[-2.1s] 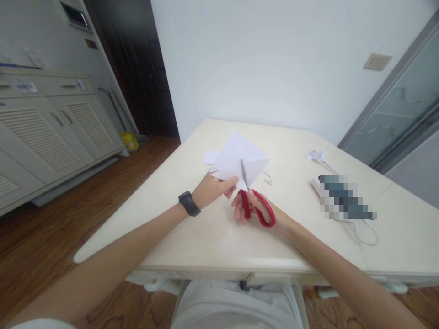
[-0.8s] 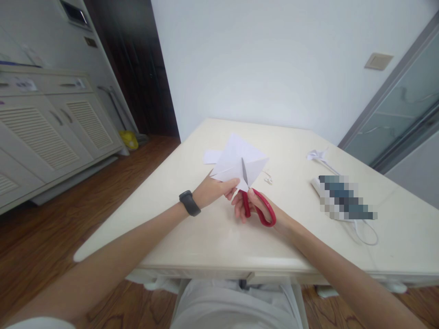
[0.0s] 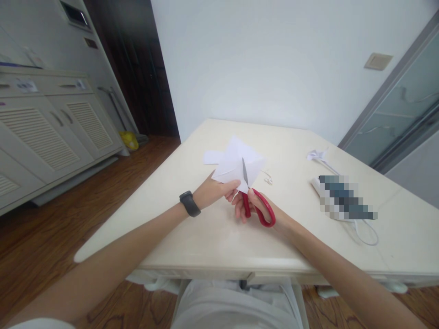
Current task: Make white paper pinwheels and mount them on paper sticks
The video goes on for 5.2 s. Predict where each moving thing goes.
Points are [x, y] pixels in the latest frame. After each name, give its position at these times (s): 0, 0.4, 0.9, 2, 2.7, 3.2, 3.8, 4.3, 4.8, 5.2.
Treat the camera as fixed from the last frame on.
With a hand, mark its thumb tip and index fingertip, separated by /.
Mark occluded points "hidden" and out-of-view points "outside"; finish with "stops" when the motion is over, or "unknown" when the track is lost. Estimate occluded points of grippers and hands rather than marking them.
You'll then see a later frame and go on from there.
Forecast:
white paper square: [238, 164] [237, 164] [237, 164] [239, 166] [240, 165] [239, 166] [239, 167] [239, 168] [238, 165] [229, 154]
left hand: [239, 182]/[231, 197] [239, 182]/[230, 197] [240, 177]/[232, 193] [241, 177]/[232, 195] [241, 178]/[231, 195] [241, 178]/[231, 195] [243, 180]/[234, 196] [242, 180]/[234, 196] [242, 178]/[235, 193] [230, 164]/[227, 178]

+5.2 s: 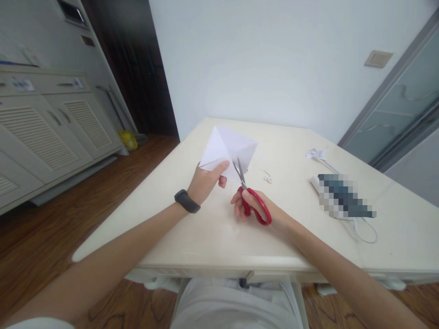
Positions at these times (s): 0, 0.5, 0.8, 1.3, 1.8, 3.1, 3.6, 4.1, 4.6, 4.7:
white paper square: [228, 153] [223, 150] [234, 161] [240, 169] [233, 164] [237, 186] [240, 188] [242, 192] stops
red-handled scissors: [248, 195] [243, 196] [239, 201] [255, 218] stops
left hand: [229, 163]/[225, 176] [224, 159]/[222, 167] [236, 170]/[230, 183] [241, 178]/[236, 184] [232, 167]/[235, 166] [235, 172]/[235, 173] [235, 170]/[234, 175] [239, 177]/[238, 180] stops
right hand: [244, 191]/[233, 206] [244, 203]/[242, 196] [241, 206]/[241, 198] [257, 178]/[252, 180] [250, 165]/[253, 171] [249, 175]/[252, 182] [251, 175]/[251, 182] [251, 173]/[250, 172] [248, 174]/[246, 175] [248, 175]/[246, 175]

